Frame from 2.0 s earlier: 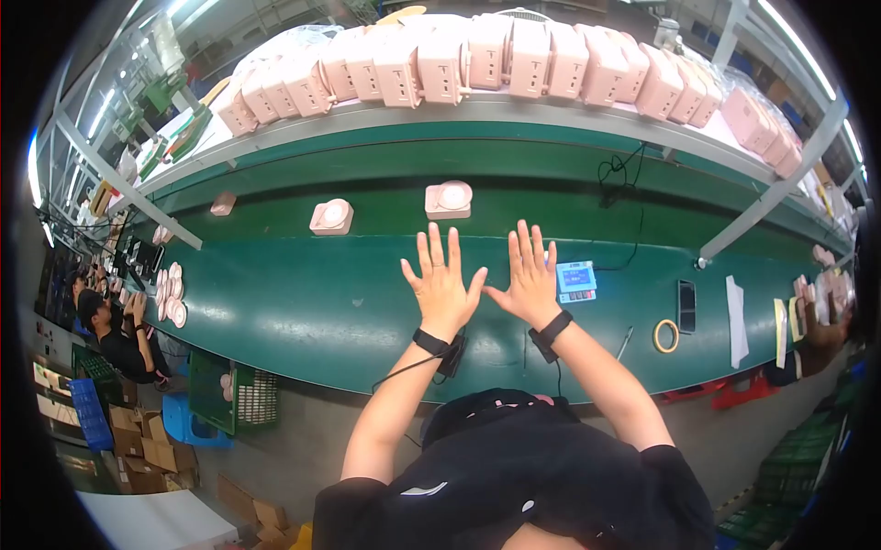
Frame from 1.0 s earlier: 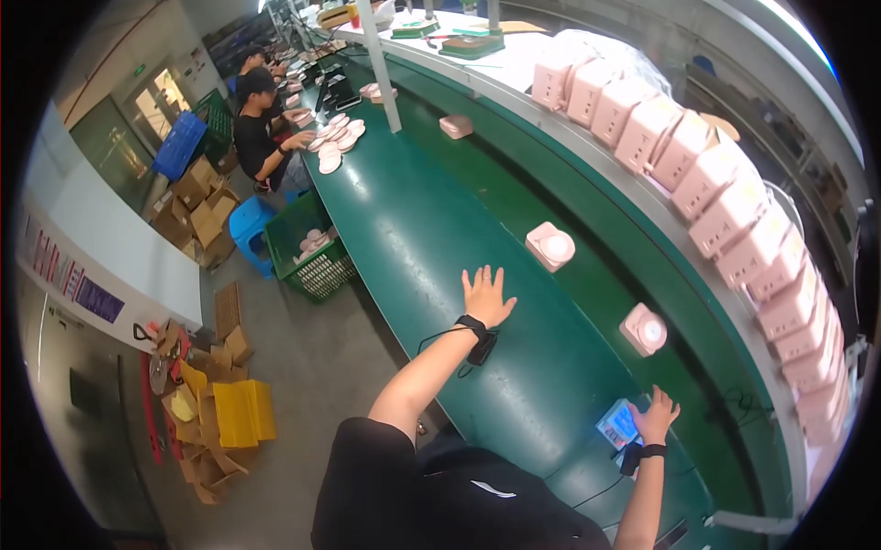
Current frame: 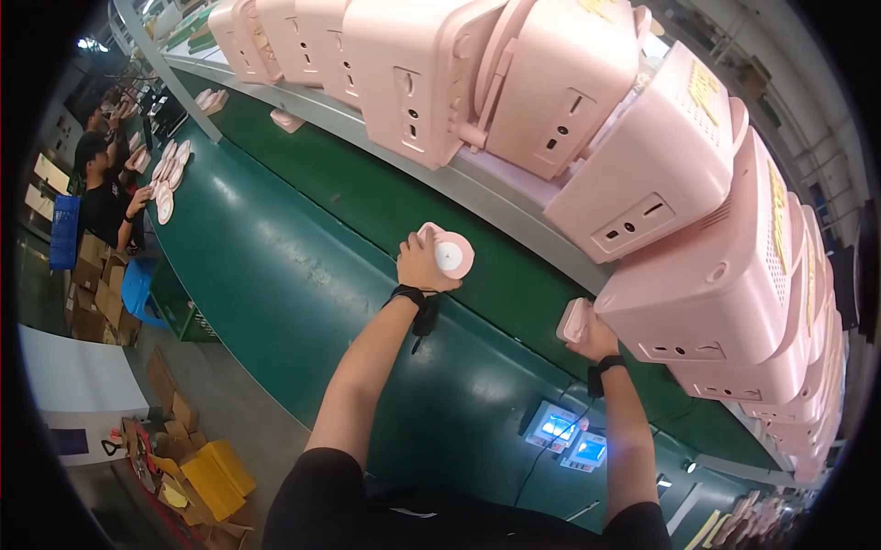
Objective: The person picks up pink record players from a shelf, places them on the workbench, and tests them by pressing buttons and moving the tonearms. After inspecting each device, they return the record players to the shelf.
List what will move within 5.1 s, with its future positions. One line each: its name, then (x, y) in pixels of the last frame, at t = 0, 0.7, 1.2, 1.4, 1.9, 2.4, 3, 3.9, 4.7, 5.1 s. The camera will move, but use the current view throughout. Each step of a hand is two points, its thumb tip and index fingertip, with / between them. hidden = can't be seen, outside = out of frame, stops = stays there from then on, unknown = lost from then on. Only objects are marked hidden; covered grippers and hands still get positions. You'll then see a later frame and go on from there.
pink record player: (445, 254) (389, 413) (416, 449) (418, 448) (420, 451) (495, 466) (495, 466) (499, 465) (482, 456) (482, 456)
pink record player: (577, 322) (498, 513) (482, 530) (486, 529) (488, 531) (540, 528) (542, 527) (542, 529) (537, 530) (533, 529)
left hand: (454, 281)/(429, 227) (394, 407)/(375, 374) (421, 448)/(400, 398) (425, 447)/(403, 398) (429, 453)/(399, 406) (351, 470)/(356, 473) (369, 454)/(353, 419) (481, 485)/(486, 432) (451, 453)/(445, 424) (440, 435)/(440, 423)
right hand: (568, 347)/(586, 302) (499, 502)/(502, 472) (475, 509)/(466, 483) (480, 505)/(467, 482) (480, 504)/(467, 484) (530, 491)/(516, 478) (513, 492)/(558, 473) (502, 502)/(553, 475) (504, 495)/(548, 466) (505, 495)/(548, 465)

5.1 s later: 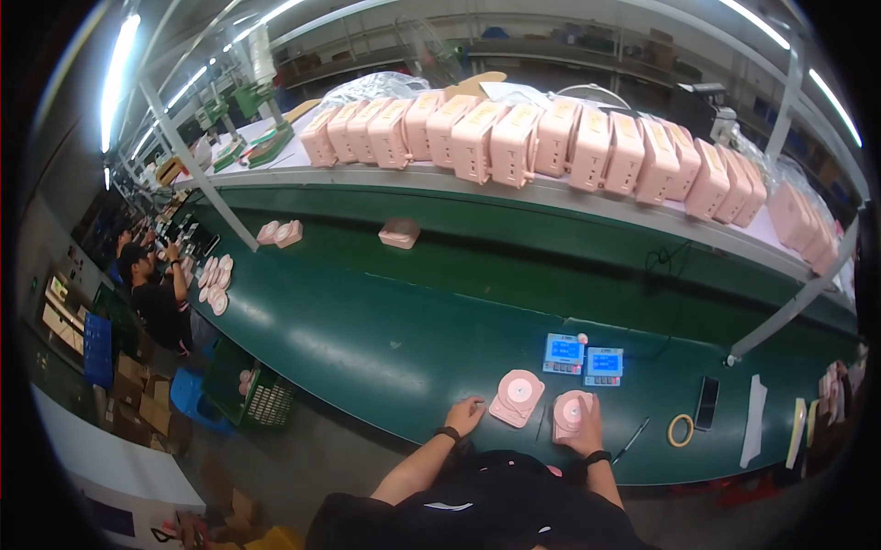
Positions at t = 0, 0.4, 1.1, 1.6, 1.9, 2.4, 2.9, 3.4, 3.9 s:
pink record player: (516, 397) (516, 397) (516, 397) (516, 397) (535, 407) (578, 415) stops
pink record player: (399, 234) (399, 234) (399, 234) (399, 234) (399, 234) (399, 234) (424, 258) (446, 280) (475, 365)
left hand: (484, 408)/(481, 401) (491, 406)/(488, 399) (497, 397)/(493, 397) (507, 398)/(502, 401) (528, 416)/(522, 423) (468, 347)/(462, 347) (490, 262)/(470, 241) (461, 345)/(449, 298) (458, 376)/(449, 374)

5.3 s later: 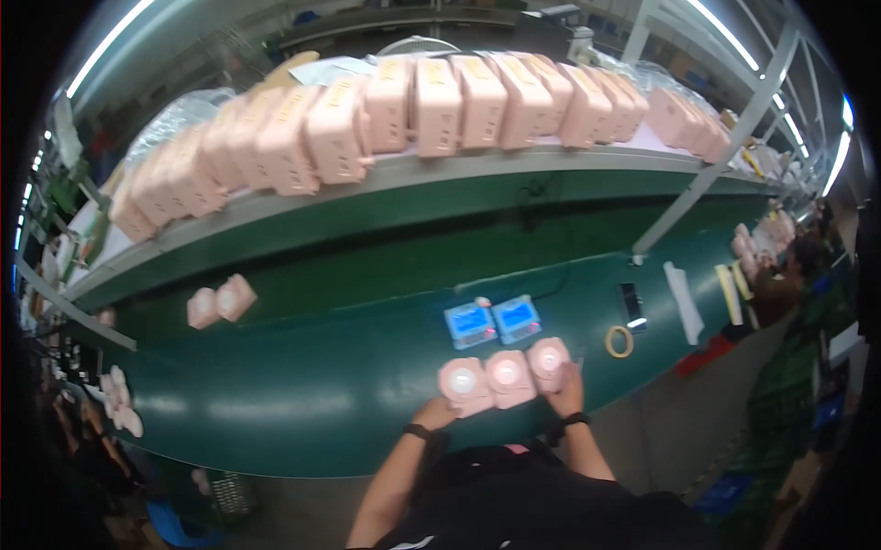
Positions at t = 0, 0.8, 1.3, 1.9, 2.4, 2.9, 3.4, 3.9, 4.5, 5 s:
pink record player: (235, 297) (235, 297) (235, 297) (235, 297) (235, 297) (235, 297) (323, 289) (410, 424) stops
pink record player: (204, 308) (204, 308) (204, 308) (204, 308) (204, 308) (204, 308) (204, 308) (204, 308) (298, 290) (346, 411)
left hand: (456, 412)/(448, 414) (428, 404)/(429, 415) (399, 397)/(409, 402) (397, 401)/(405, 403) (397, 402)/(406, 404) (332, 336)/(314, 325) (322, 308)/(308, 280) (329, 351)/(331, 307) (290, 313)/(281, 285) (365, 433)/(325, 422)
right hand: (542, 391)/(559, 363) (552, 370)/(557, 359) (549, 371)/(555, 358) (546, 375)/(556, 360) (535, 384)/(556, 359) (548, 392)/(564, 359) (552, 395)/(568, 358) (555, 394)/(570, 357) (556, 397)/(572, 361) (547, 386)/(563, 350)

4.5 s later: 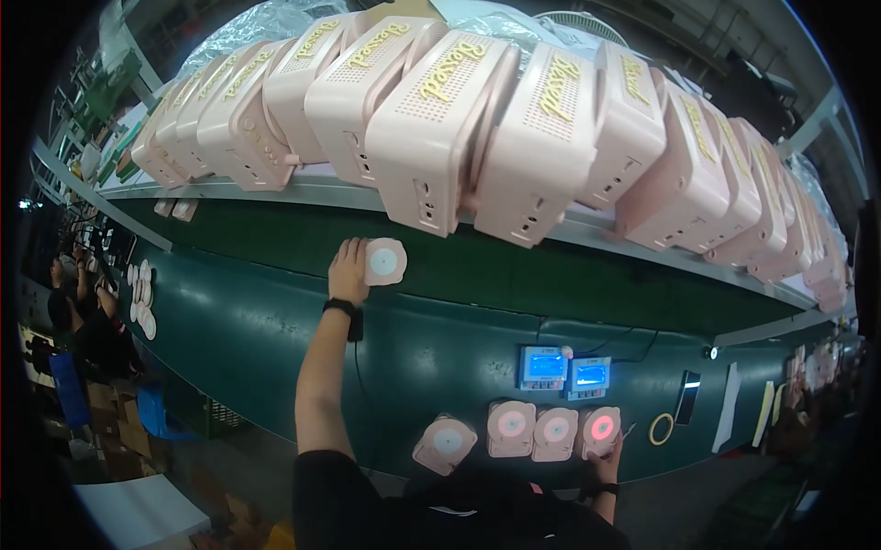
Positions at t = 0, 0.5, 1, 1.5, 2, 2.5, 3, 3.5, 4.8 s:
pink record player: (555, 434) (555, 434) (555, 434) (555, 434) (555, 434) (555, 434) (555, 434) (564, 434) outside
pink record player: (600, 432) (601, 427) (608, 437) (653, 424) (702, 335) (689, 291) (720, 315) stops
pink record player: (381, 261) (392, 415) (400, 424) (408, 421) stops
left hand: (362, 275)/(362, 243) (396, 427)/(360, 404) (413, 447)/(368, 427) (424, 443)/(379, 431) (409, 452)/(366, 439) (414, 450)/(370, 436) (417, 445)/(373, 433) (426, 446)/(378, 440) outside/(622, 512)
right hand: (587, 456)/(617, 427) (585, 442)/(616, 415) (574, 444)/(613, 419) (624, 431)/(642, 406) (687, 346)/(683, 335) (687, 299)/(681, 296) (630, 424)/(652, 395) (565, 456)/(570, 417) outside

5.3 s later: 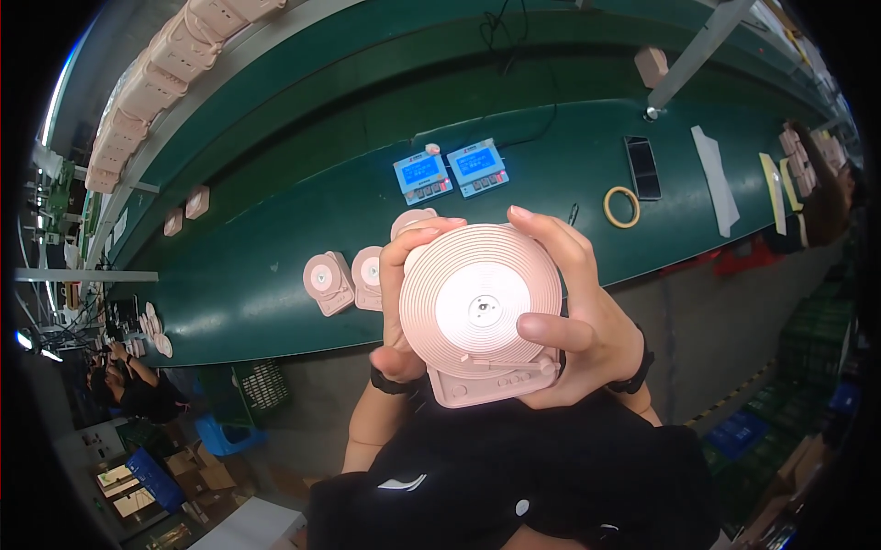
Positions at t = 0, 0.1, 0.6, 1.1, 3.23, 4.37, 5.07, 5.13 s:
pink record player: (483, 315) (483, 315) (481, 322) hidden (482, 333) (457, 297) (464, 301) (466, 301)
left hand: (354, 377)/(430, 229) (385, 366)/(432, 228) (354, 379)/(429, 237) unknown

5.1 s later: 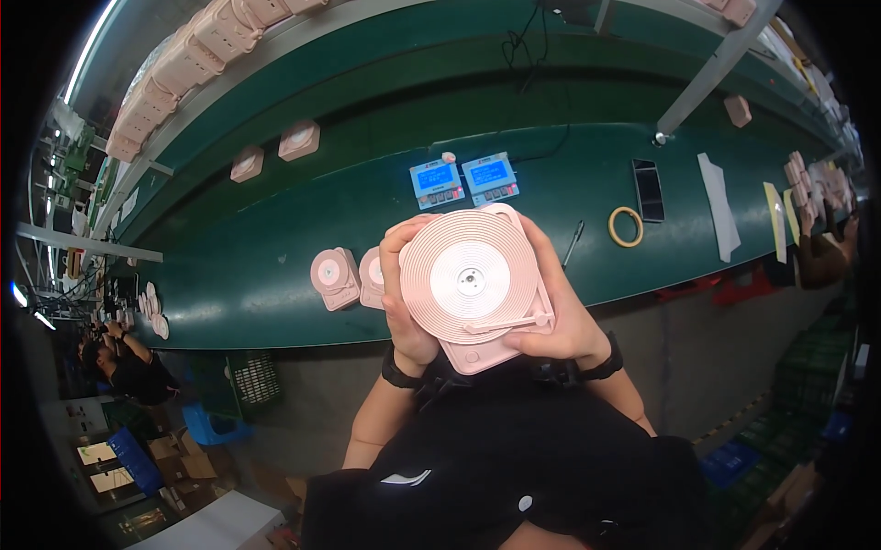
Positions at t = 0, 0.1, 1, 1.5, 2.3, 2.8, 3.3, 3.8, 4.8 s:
pink record player: (475, 289) (477, 289) (475, 294) (479, 297) (484, 299) (460, 262) (516, 232) (600, 204) (589, 189)
pink record player: (335, 278) (335, 278) (335, 278) (335, 278) (335, 278) (335, 278) (335, 278) (336, 275) (369, 274)
left hand: (375, 300)/(417, 223) (377, 301)/(419, 223) (388, 301)/(423, 228) (410, 312)/(423, 225) (407, 309)/(431, 226) (395, 247)/(413, 223) (372, 224)/(350, 200) (364, 292)/(315, 261) (424, 133)/(414, 99)
right hand: (515, 337)/(517, 213) (514, 338)/(518, 212) (530, 344)/(520, 218) (537, 348)/(521, 218) (544, 349)/(527, 222) (511, 298)/(501, 247) (533, 279)/(528, 233) (611, 242)/(600, 218) (597, 213)/(591, 203)

